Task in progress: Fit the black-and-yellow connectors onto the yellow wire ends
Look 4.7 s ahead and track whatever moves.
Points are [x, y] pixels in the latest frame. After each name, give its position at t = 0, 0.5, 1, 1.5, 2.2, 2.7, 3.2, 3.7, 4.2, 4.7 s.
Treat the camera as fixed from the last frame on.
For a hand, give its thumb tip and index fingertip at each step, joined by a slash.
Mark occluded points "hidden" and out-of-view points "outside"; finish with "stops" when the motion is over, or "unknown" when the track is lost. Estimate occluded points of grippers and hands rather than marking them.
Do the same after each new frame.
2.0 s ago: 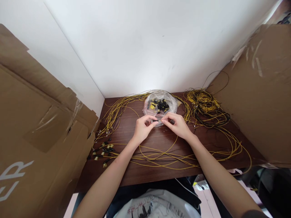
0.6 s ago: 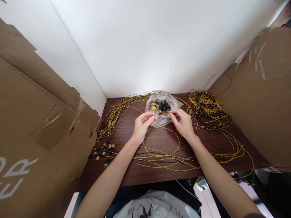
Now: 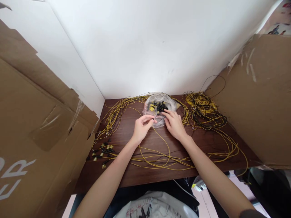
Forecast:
black-and-yellow connector: hidden [164, 108] [166, 108] [170, 104] [168, 107] [162, 113] [158, 113] [158, 114] [160, 111] [155, 115]
right hand: [167, 119]/[161, 114] [166, 110]/[162, 108] [167, 108]/[165, 107] [170, 105]/[171, 102] [168, 107]/[169, 105] [164, 114]/[160, 112] [162, 114]/[156, 113] [160, 115]/[157, 114] [162, 113]/[159, 113] [158, 118]/[154, 117]

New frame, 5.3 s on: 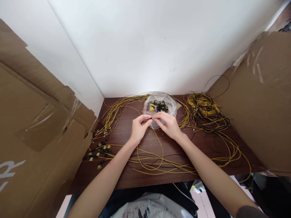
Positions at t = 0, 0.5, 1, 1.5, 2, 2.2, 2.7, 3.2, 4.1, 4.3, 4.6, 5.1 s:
right hand: [156, 120]/[152, 119] [156, 120]/[152, 121] [155, 121]/[152, 121] [154, 121]/[153, 122] [154, 121]/[153, 121] [154, 121]/[153, 121] [153, 122]/[152, 123] [152, 121]/[152, 118] [152, 123]/[151, 118] [151, 123]/[152, 119] [152, 122]/[153, 120] [154, 123]/[158, 123]

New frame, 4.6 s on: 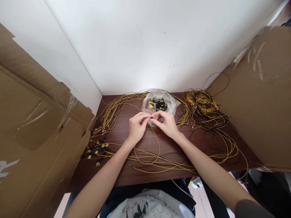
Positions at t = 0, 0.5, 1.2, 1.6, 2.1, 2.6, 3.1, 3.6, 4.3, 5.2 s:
yellow wire with black tip: [159, 154] [158, 156] [157, 156] [158, 154] [158, 154] [156, 155] [154, 155] [147, 156] [149, 157] [150, 157]
right hand: [151, 120]/[152, 118] [153, 121]/[157, 121] [153, 120]/[156, 121] [153, 118]/[156, 118] [151, 119]/[152, 117] [154, 117]/[152, 117] [153, 118]/[152, 117] [152, 119]/[153, 121] [152, 119]/[151, 121] [151, 120]/[152, 124]

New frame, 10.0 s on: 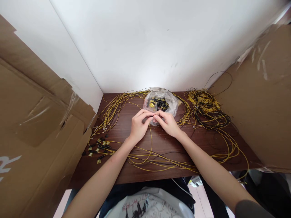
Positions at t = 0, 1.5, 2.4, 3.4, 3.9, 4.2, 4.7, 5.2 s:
left hand: [153, 117]/[156, 116] [153, 117]/[155, 116] [153, 117]/[155, 116] [153, 118]/[152, 120] [152, 118]/[153, 119] [150, 117]/[154, 117] stops

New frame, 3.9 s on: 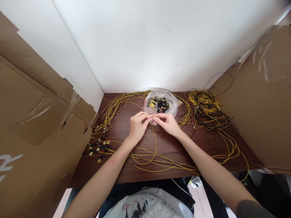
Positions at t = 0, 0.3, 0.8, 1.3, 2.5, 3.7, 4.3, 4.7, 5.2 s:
right hand: [152, 119]/[149, 117] [152, 120]/[150, 116] [151, 121]/[151, 117] [152, 119]/[150, 117] [155, 117]/[153, 114] [153, 117]/[148, 115] [155, 117]/[154, 120] stops

